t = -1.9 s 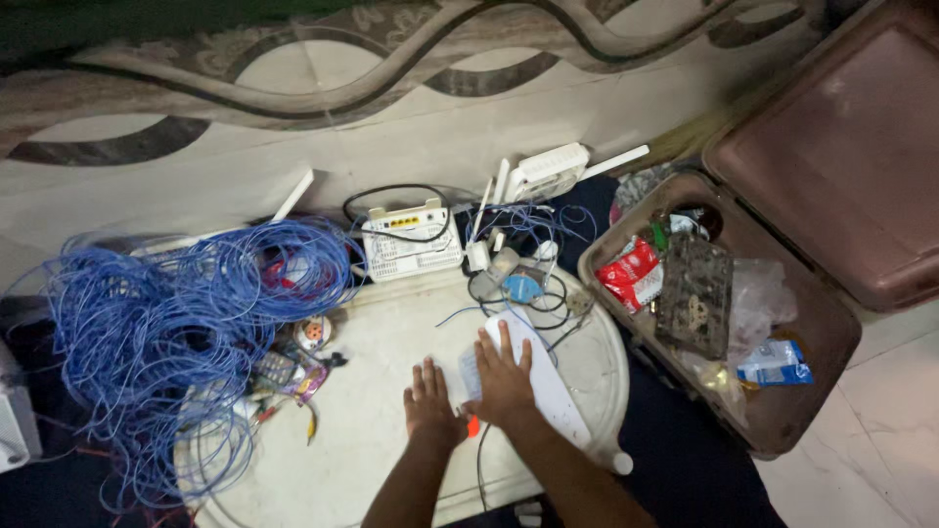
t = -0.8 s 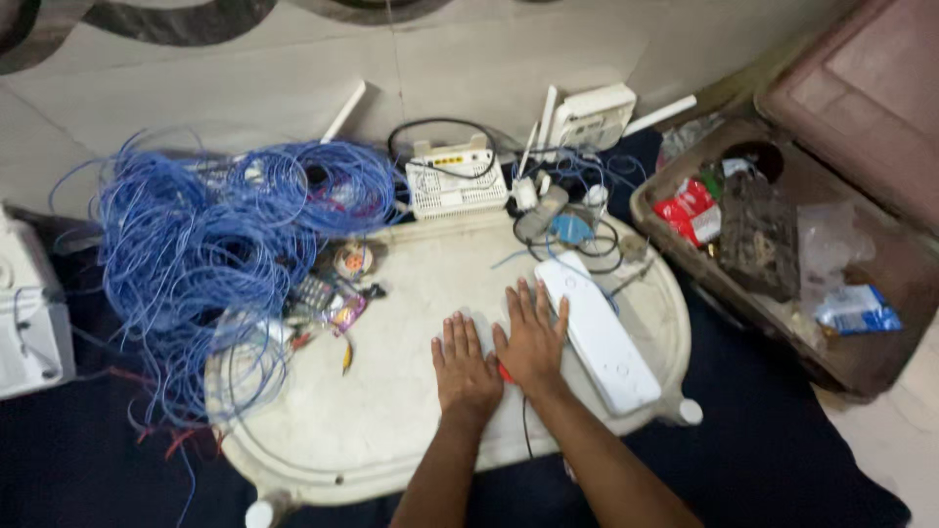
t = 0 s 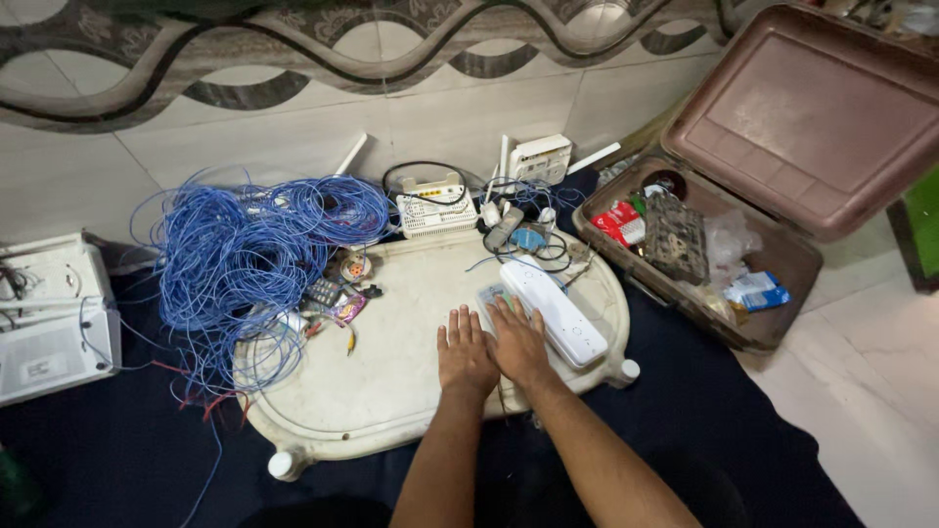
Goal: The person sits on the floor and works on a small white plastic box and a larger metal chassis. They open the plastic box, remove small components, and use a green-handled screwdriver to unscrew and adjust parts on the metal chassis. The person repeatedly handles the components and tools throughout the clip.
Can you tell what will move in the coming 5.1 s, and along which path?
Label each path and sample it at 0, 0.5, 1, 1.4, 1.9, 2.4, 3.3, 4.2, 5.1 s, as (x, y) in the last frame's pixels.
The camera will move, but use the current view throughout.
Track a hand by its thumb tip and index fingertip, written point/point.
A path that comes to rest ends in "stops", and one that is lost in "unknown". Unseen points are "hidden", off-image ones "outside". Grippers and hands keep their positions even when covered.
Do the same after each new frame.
clear plastic screwdriver bit case: (494, 304) (494, 304) (494, 304) (494, 304) (494, 304) (494, 304) (482, 334) (484, 335) (464, 337)
left hand: (488, 346)/(472, 314) (488, 340)/(470, 312) (489, 340)/(470, 314) (494, 346)/(473, 312) (492, 342)/(477, 310) (479, 353)/(459, 321) (471, 364)/(453, 319) (460, 359)/(446, 338) (482, 376)/(462, 342)
right hand: (486, 336)/(491, 305) (489, 331)/(494, 302) (486, 332)/(496, 301) (490, 331)/(500, 305) (495, 331)/(492, 302) (483, 342)/(500, 309) (480, 359)/(473, 323) (478, 347)/(488, 321) (487, 343)/(489, 346)

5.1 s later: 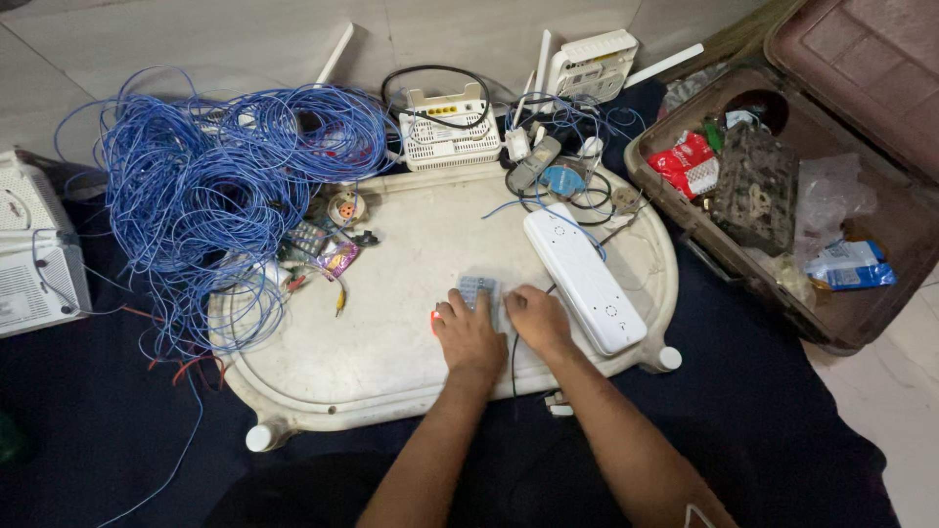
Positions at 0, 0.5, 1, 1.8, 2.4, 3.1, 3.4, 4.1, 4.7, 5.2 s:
clear plastic screwdriver bit case: (478, 299) (494, 312) (497, 326) (478, 303) (458, 301) (469, 304) (489, 309) stops
left hand: (499, 337)/(481, 296) (484, 341)/(488, 287) (483, 348)/(493, 281) (487, 324)/(458, 281) (472, 294)/(447, 277) (477, 309)/(449, 277) (478, 333)/(461, 288) (470, 326)/(466, 313) (472, 326)/(459, 319) (483, 324)/(465, 313)
right hand: (510, 299)/(512, 302) (500, 302)/(507, 285) (495, 292)/(498, 292) (486, 324)/(484, 298) (486, 312)/(481, 290) (486, 307)/(481, 290) (511, 274)/(522, 257) (512, 319)/(509, 309) stops

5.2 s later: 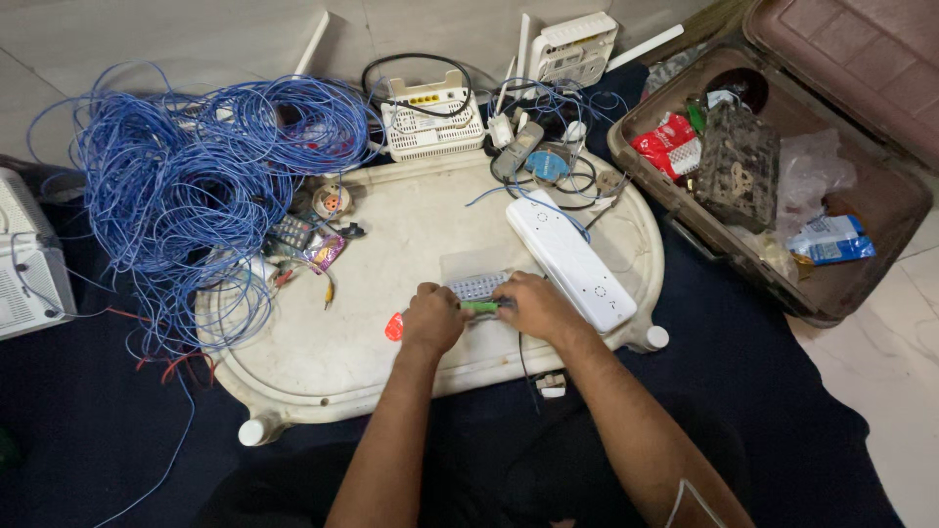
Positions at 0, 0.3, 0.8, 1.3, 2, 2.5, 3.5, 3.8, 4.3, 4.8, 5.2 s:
green-handled screwdriver: (480, 307) (476, 287) (470, 283) (463, 295) (454, 295) (454, 294) (453, 291) (458, 295) stops
metal screwdriver extension shaft: hidden hidden hidden hidden (499, 269) (510, 253) (510, 259) (501, 267) (504, 268) (490, 277) (482, 284)
left hand: (474, 314)/(455, 304) (472, 301)/(451, 286) (468, 293)/(470, 276) (462, 292)/(458, 290) (457, 288)/(458, 279) (464, 284)/(467, 265) (465, 281)/(467, 280) (469, 285)/(472, 288) stops
right hand: (500, 313)/(495, 297) (501, 297)/(501, 282) (494, 293)/(492, 267) (478, 301)/(480, 297) (514, 248)/(513, 241) (513, 251)/(510, 243) (505, 256)/(488, 263) (500, 258)/(485, 276) (502, 261)/(487, 276) (501, 261)/(496, 252) (489, 273)/(481, 275)

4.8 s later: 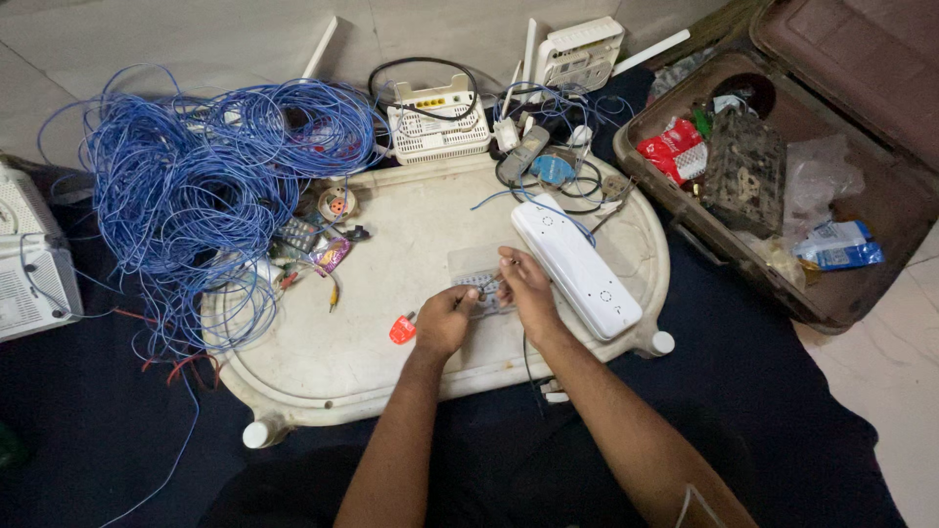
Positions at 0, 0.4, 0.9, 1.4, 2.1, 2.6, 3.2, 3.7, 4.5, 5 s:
green-handled screwdriver: (462, 299) (462, 300) (464, 301) (451, 294) (455, 299) (461, 294) (474, 293) (534, 287) (557, 295) (579, 292)
metal screwdriver extension shaft: (493, 282) (485, 288) (485, 289) (463, 279) (464, 286) (472, 281) (485, 278) (541, 273) hidden hidden
white power strip: (577, 265) (577, 265) (577, 265) (577, 265) (577, 265) (577, 265) (577, 265) (578, 261) (650, 255) (675, 254)
left hand: (474, 292)/(476, 295) (473, 290)/(474, 292) (474, 297)/(474, 296) (459, 299)/(454, 286) (464, 302)/(455, 298) (469, 307)/(462, 288) (484, 301)/(479, 283) (546, 288)/(543, 278) (550, 314)/(551, 292) (580, 295)/(573, 294)
right hand: (504, 266)/(499, 256) (492, 277)/(484, 279) (491, 279)/(483, 282) (504, 286)/(502, 274) (505, 289)/(505, 281) (507, 281)/(508, 274) (500, 288)/(499, 275) (550, 287)/(585, 236) (621, 285)/(665, 231) (642, 282)/(684, 230)

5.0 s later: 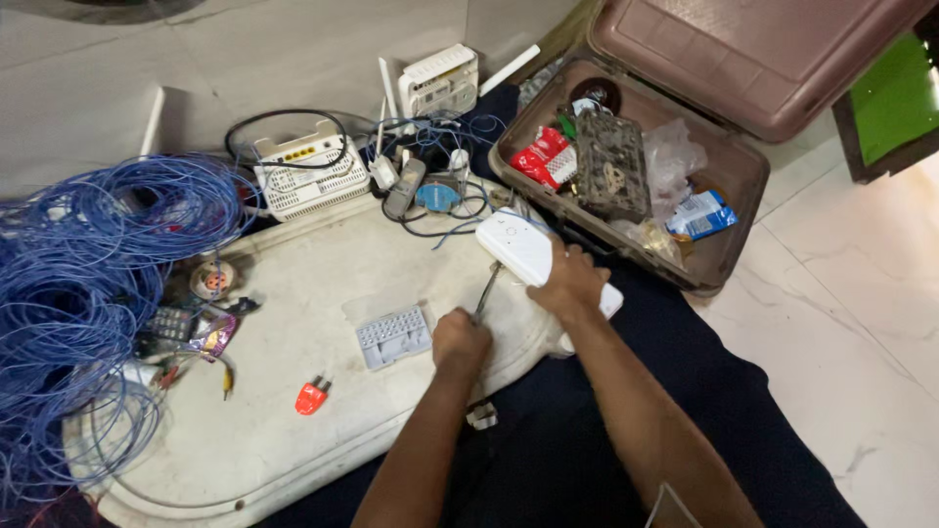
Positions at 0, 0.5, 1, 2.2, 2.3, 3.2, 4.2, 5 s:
green-handled screwdriver: (475, 320) (526, 288) (511, 236) (451, 237) (429, 244) (250, 389) (239, 396) (228, 394)
white power strip: (547, 265) (605, 288) stops
dusty dark metal chassis: (612, 167) (612, 167) (606, 167) (525, 163) (497, 174) (318, 306) (353, 354) (359, 372)
left hand: (477, 323)/(471, 322) (553, 288)/(528, 288) (522, 228)/(515, 225) (463, 228)/(449, 215) (441, 233)/(425, 219) (209, 364)/(229, 337) (249, 400)/(267, 398) (236, 375)/(233, 378)
right hand: (530, 295)/(555, 236) (603, 287)/(609, 254) (587, 202)/(592, 207) (555, 202)/(548, 210) (528, 211)/(525, 215) (405, 313)/(384, 311) (419, 340)/(406, 328) (412, 318)/(400, 312)

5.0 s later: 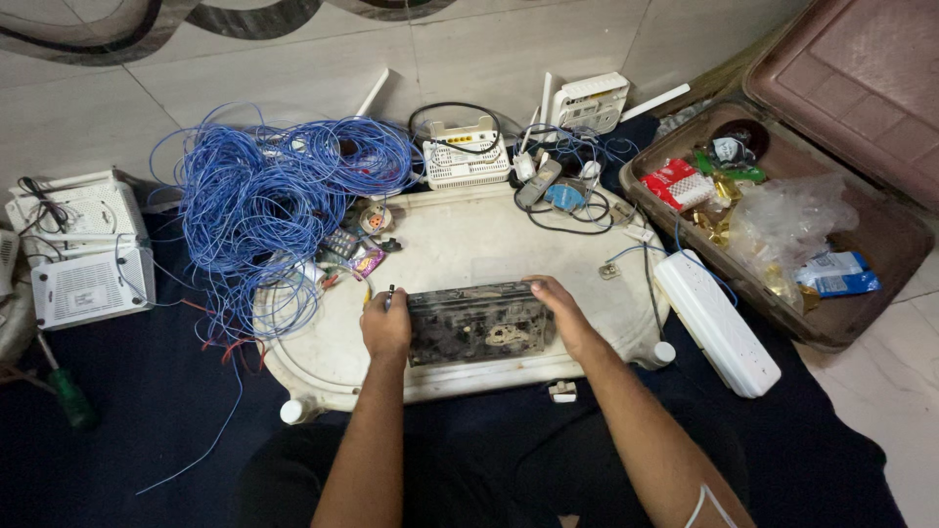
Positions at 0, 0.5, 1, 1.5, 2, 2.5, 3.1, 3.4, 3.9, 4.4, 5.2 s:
clear plastic screwdriver bit case: (506, 302) (506, 302) (506, 302) (506, 302) (506, 302) (530, 288) (587, 287) stops
green-handled screwdriver: (387, 302) (392, 302) (392, 302) (433, 305) (443, 309) (449, 321) (428, 313) (428, 317) (385, 304) (370, 279) (350, 293)
dusty dark metal chassis: (477, 324) (477, 320) (481, 323) (494, 328) (492, 327) (490, 329) (469, 317) (467, 322) (427, 305) (415, 255) (396, 282)
red electrical plug: hidden hidden hidden hidden hidden hidden hidden hidden hidden (433, 333) (437, 356)
left hand: (398, 289)/(392, 294) (401, 288)/(401, 296) (405, 291)/(399, 303) (437, 305)/(438, 292) (454, 308)/(448, 302) (472, 353)/(457, 320) (453, 343)/(438, 314) (444, 351)/(437, 316) (415, 330)/(397, 298) (408, 288)/(373, 258) (392, 285)/(375, 284)
right hand: (536, 288)/(525, 285) (544, 280)/(532, 281) (547, 279)/(537, 277) (546, 287)/(529, 293) (530, 283)/(551, 249) (558, 270)/(567, 273) (614, 273)/(626, 261) (626, 262)/(656, 237) (498, 314)/(493, 294) (446, 358)/(439, 330) (452, 359)/(451, 347)

